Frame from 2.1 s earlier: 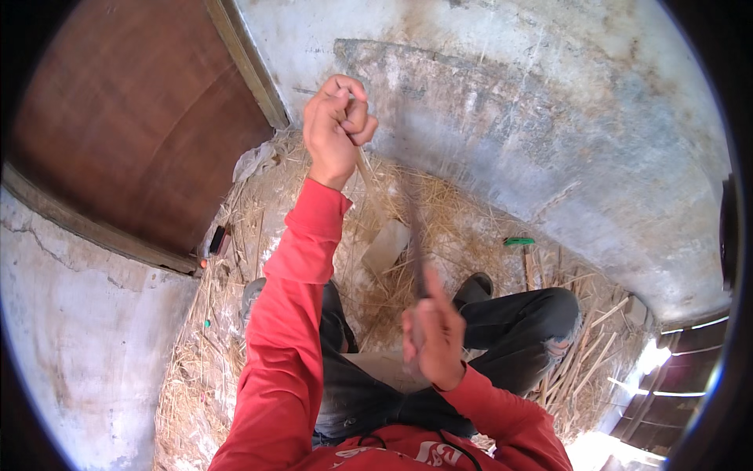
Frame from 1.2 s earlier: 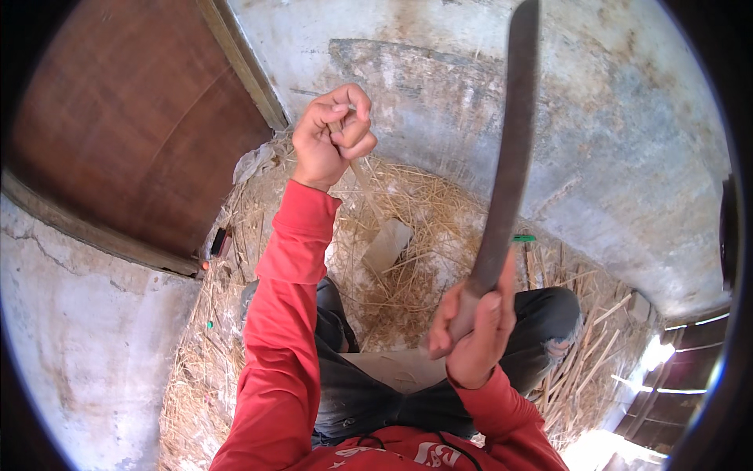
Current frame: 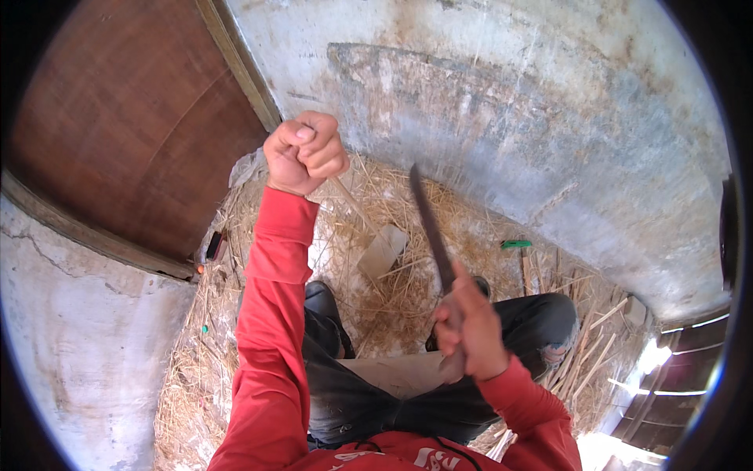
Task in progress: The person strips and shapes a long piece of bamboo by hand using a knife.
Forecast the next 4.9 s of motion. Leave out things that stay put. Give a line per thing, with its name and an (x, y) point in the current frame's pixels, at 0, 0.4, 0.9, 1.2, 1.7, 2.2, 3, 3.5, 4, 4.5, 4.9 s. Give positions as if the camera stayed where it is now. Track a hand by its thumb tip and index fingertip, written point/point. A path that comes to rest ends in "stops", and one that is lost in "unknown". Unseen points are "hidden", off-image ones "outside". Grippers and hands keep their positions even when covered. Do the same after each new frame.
machete with wooden handle: (441, 259) (428, 272) (409, 286) (482, 195) (433, 213) (500, 194) (448, 235) (457, 229) (455, 236) (446, 236) (407, 286)
left hand: (307, 129)/(299, 151) (310, 114)/(302, 138) (307, 102)/(303, 128) (289, 100)/(299, 123) (293, 103)/(306, 126) (270, 110)/(284, 129) (300, 108)/(307, 126) (311, 106)/(317, 129) (325, 105)/(332, 132) (334, 109)/(341, 139) (327, 104)/(338, 132)
right hand: (465, 283)/(456, 266) (450, 297)/(441, 277) (416, 304)/(420, 288) (438, 300)/(456, 253) (426, 285)/(439, 247) (484, 291)/(488, 238) (464, 286)/(465, 251) (471, 277)/(471, 242) (460, 289)/(466, 257) (452, 294)/(458, 259) (407, 306)/(415, 287)

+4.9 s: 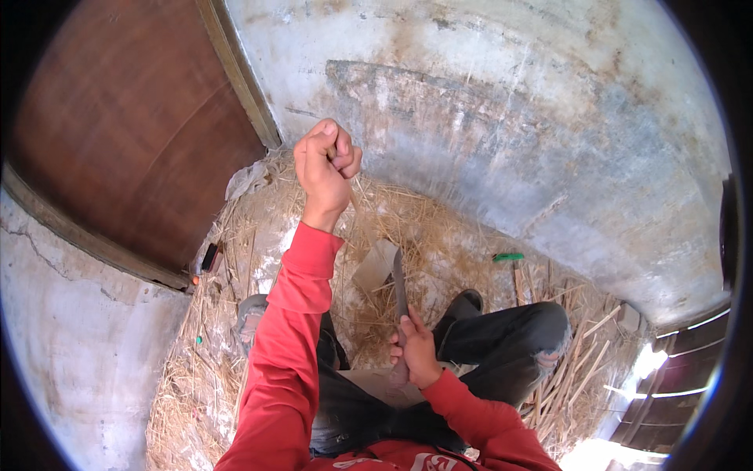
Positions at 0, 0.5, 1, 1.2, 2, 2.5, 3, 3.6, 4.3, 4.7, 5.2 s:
machete with wooden handle: (401, 299) (428, 217) (403, 247) (439, 209) (403, 255) (409, 276) (423, 266) (405, 276) (386, 261) (475, 208) (422, 231)
long thin bamboo strip: (355, 203) (350, 202) (323, 197) (331, 200) (331, 199) (342, 199) (338, 197) (329, 194) (347, 196) (353, 208) (355, 208)
left hand: (330, 123)/(339, 150) (327, 134)/(337, 158) (289, 129)/(304, 111) (303, 114)/(323, 112) (291, 105)/(315, 116) (316, 109)/(338, 125) (318, 113)/(328, 138) (286, 117)/(294, 115) (307, 118)/(316, 98) (303, 126)/(307, 108) (294, 128)/(301, 116)
right hand: (401, 318)/(408, 300) (451, 292)/(420, 271) (421, 303)/(409, 282) (433, 287)/(453, 237) (405, 307)/(419, 268) (416, 315)/(421, 281) (435, 309)/(437, 278) (413, 322)/(419, 290) (400, 312)/(406, 276) (436, 297)/(456, 253) (419, 306)/(434, 263)

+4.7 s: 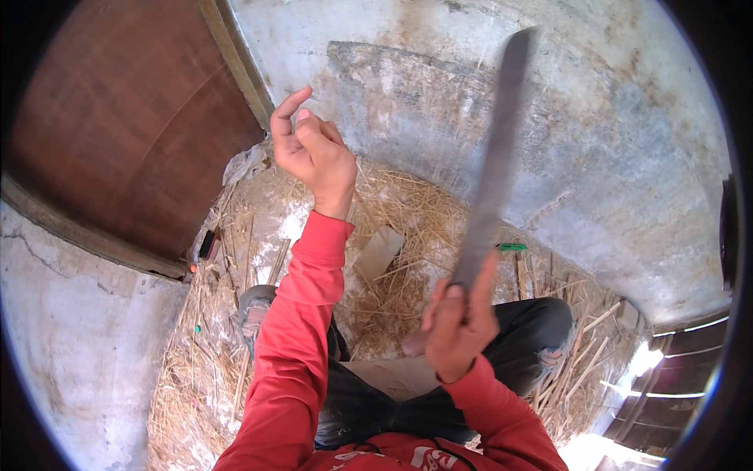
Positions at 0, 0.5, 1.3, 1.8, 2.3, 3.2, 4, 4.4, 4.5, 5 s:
machete with wooden handle: (488, 203) (430, 224) (497, 208) (494, 189) (463, 209) (457, 212) (413, 243) (392, 275) (400, 267) (416, 262)
left hand: (303, 111)/(307, 91) (292, 114)/(301, 100) (289, 114)/(295, 100) (289, 113)/(296, 100) (286, 116)/(294, 103) (300, 105)/(319, 104) (276, 112)/(298, 127) (282, 113)/(302, 127) (283, 116)/(303, 129) (278, 111)/(295, 122)
right hand: (444, 295)/(467, 250) (425, 304)/(442, 259) (456, 294)/(483, 249) (443, 294)/(475, 252) (426, 304)/(451, 265) (443, 292)/(460, 246) (420, 298)/(430, 258) (407, 316)/(412, 278) (413, 315)/(418, 278) (419, 303)/(430, 267)

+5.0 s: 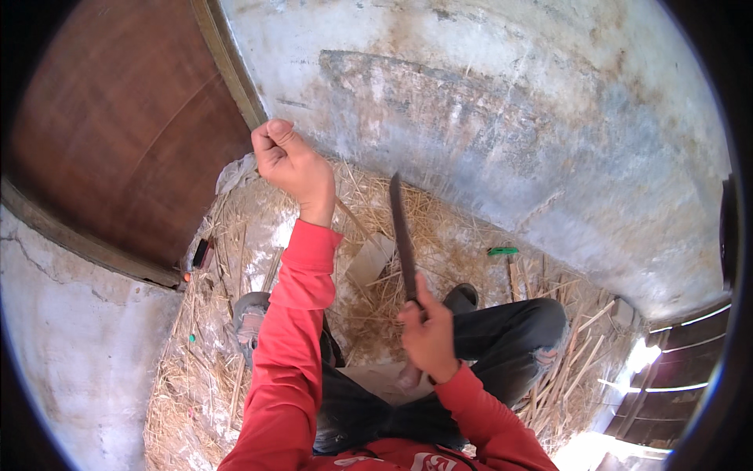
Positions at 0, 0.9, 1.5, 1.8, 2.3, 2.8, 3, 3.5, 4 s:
machete with wooden handle: (408, 265) (490, 194) (430, 224) (435, 220) (398, 292) (396, 269) (483, 216) (430, 237) (469, 274)
long thin bamboo strip: (346, 210) (330, 180) (353, 197) (348, 199) (344, 205) (337, 192) (343, 200) (341, 207) (319, 201)
left hand: (274, 117)/(290, 128) (276, 111)/(300, 144) (301, 110)/(321, 146) (292, 115)/(313, 149) (291, 117)/(311, 153) (281, 122)/(299, 155) (291, 121)/(309, 154) (277, 126)/(299, 156) (244, 134)/(270, 160)
right hand: (412, 306)/(423, 270) (450, 280)/(484, 235) (417, 300)/(438, 262) (427, 290)/(448, 246) (402, 318)/(407, 290) (407, 314)/(416, 277) (455, 288)/(482, 245) (421, 308)/(442, 268) (467, 318)/(480, 285)

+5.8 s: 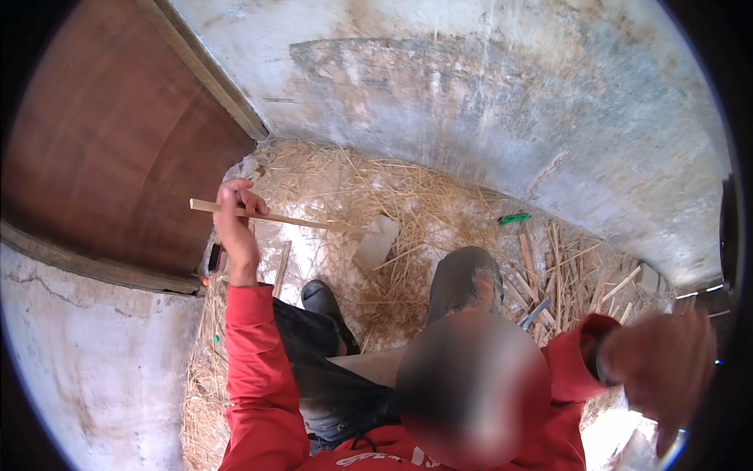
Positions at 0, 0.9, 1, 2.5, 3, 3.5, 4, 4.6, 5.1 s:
long thin bamboo strip: (288, 220) (309, 277) (308, 278) (330, 207) (327, 202) (327, 214) (338, 227) (339, 282) (303, 201)
green utility knife: (513, 218) (518, 223) (519, 224) (342, 214) (341, 276) (339, 260) (356, 232) (489, 110) (341, 247)
left hand: (219, 188)/(247, 186) (177, 317)/(244, 322) (205, 319)/(247, 323) (326, 289)/(337, 281) (327, 285)/(338, 275) (323, 288)/(334, 279) (324, 307)/(334, 299) (294, 401)/(304, 390) (302, 282)/(311, 261)

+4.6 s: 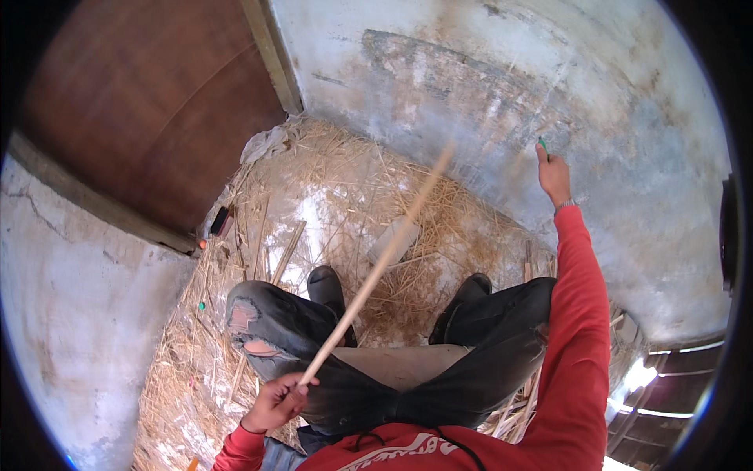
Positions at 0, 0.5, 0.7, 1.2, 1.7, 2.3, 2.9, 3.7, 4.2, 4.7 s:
long thin bamboo strip: (379, 270) (369, 181) (394, 187) (409, 228) (386, 186) (377, 214) (359, 224) (395, 255) (402, 249) (403, 257)
green utility knife: (544, 147) (400, 235) (389, 257) (383, 261) (377, 266) (387, 211) (512, 133) (452, 159) (511, 142) (483, 166)
left hand: (307, 385)/(318, 375) (349, 261)/(358, 243) (365, 267)/(377, 252) (360, 304)/(373, 284) (353, 278)/(364, 257) (352, 291)/(365, 274) (313, 362)/(324, 341) (347, 355)/(354, 330) (320, 391)/(331, 371) (316, 392)/(326, 374)
right hand: (531, 145)/(536, 163) (394, 240)/(413, 244) (383, 264)/(408, 270) (453, 158)/(462, 179) (372, 271)/(391, 271) (404, 201)/(417, 211) (513, 139)/(514, 157) (448, 167)/(459, 194) (490, 150)/(495, 136) (469, 179)/(465, 167)

